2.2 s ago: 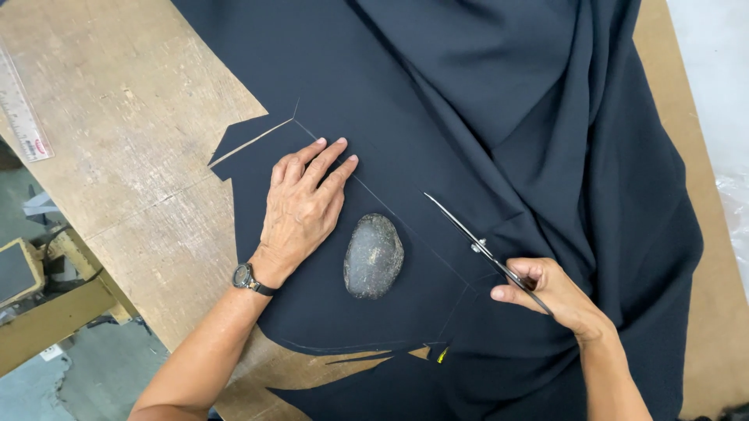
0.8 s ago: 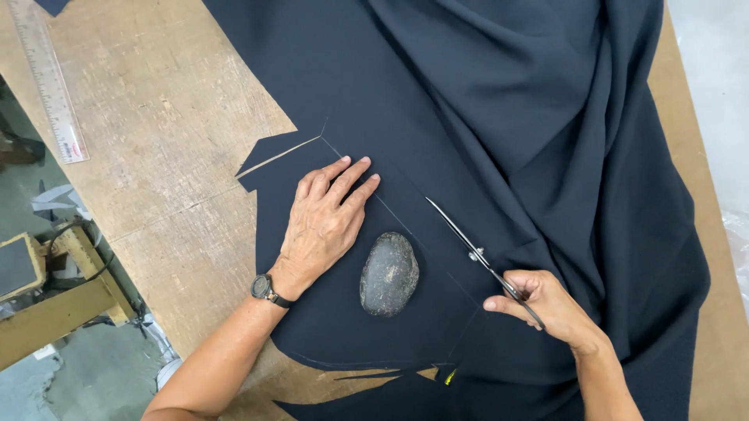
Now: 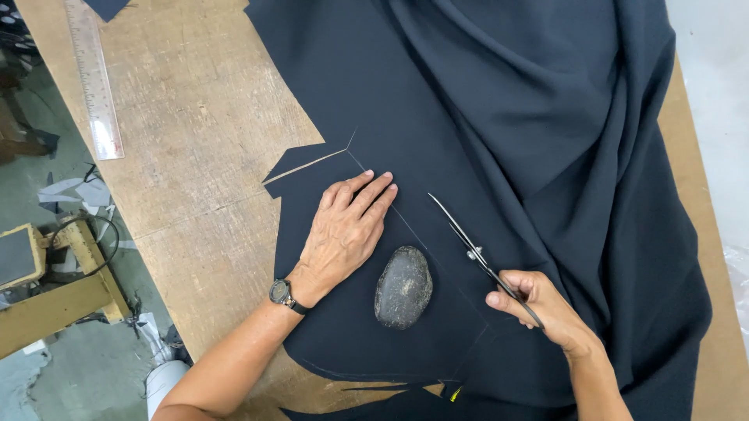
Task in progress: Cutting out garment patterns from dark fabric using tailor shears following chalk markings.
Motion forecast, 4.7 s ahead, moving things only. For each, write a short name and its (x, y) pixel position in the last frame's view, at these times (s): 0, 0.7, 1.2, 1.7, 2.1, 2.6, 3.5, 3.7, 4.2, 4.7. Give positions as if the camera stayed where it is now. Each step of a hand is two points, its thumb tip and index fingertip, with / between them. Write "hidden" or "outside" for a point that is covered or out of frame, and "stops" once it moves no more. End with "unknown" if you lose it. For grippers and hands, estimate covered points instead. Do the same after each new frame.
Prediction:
metal tailor shears: (482, 262) (470, 245) (467, 239) (469, 236) (468, 236) (467, 246) (452, 228) (450, 226) (448, 223) (435, 208)
left hand: (380, 210)/(395, 187) (376, 209)/(394, 187) (378, 211)/(393, 187) (379, 209)/(391, 187) (380, 198)/(392, 178) (366, 175)/(372, 151) (364, 175)/(371, 150) (364, 175)/(369, 151) stops
right hand: (484, 295)/(525, 304) (471, 277)/(514, 287) (465, 278)/(494, 290) (469, 279)/(495, 283) (466, 281)/(491, 283) (465, 286)/(493, 292) (449, 266)/(481, 278) (447, 264)/(480, 276) (444, 263)/(492, 265) (433, 243)/(479, 243)

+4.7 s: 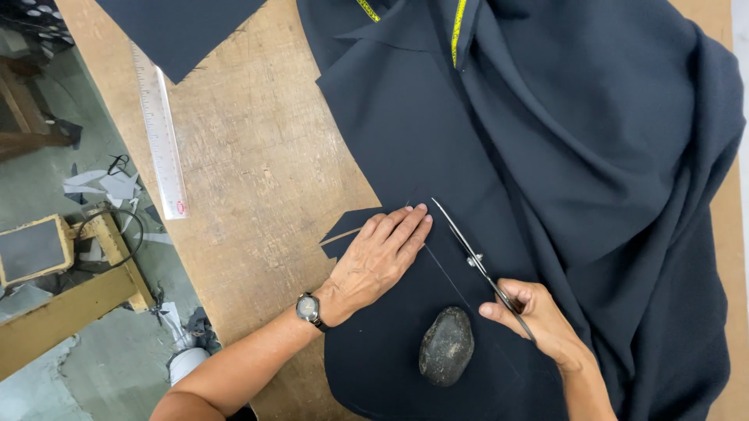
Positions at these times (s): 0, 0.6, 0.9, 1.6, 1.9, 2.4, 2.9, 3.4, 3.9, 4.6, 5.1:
metal tailor shears: (481, 268) (476, 257) (472, 254) (470, 249) (483, 277) (420, 330) (385, 280) (388, 250) (389, 244) (368, 340) outside
large dark navy fabric: (564, 213) (564, 213) (564, 213) (564, 213) (564, 213) (564, 213) (548, 230) (545, 235) (543, 233) (567, 248) (562, 337)
left hand: (416, 240)/(430, 219) (414, 239)/(428, 219) (414, 239)/(428, 219) (412, 238)/(426, 218) (411, 237)/(423, 218) (377, 215)/(385, 195) (375, 196)/(380, 183) (373, 193)/(381, 181) (374, 191)/(382, 180) (427, 124)/(436, 126) (373, 279)/(392, 257)
right hand: (478, 305)/(523, 309) (472, 294)/(517, 303) (467, 295)/(513, 305) (464, 290)/(511, 300) (483, 315)/(520, 330) (416, 369)/(413, 403) (380, 304)/(371, 345) (376, 274)/(367, 313) (366, 265)/(367, 304) (336, 376)/(363, 405) outside

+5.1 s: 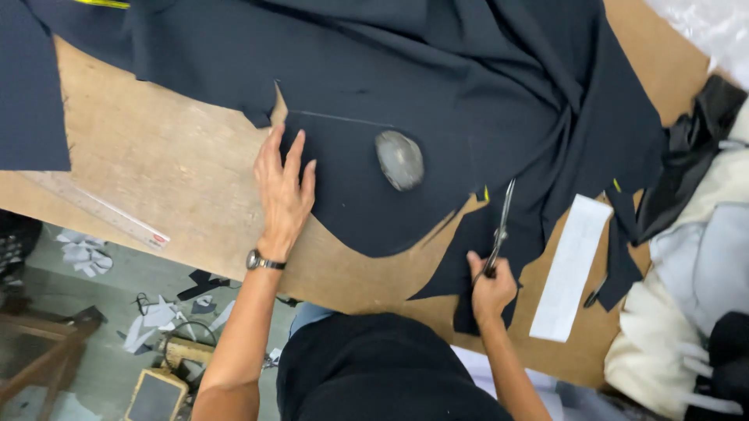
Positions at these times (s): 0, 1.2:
metal tailor shears: (500, 236) (541, 76)
large dark navy fabric: (439, 70) (463, 24)
left hand: (311, 161)/(302, 133) (331, 44)/(299, 33)
right hand: (472, 254)/(484, 266) (518, 100)/(548, 108)

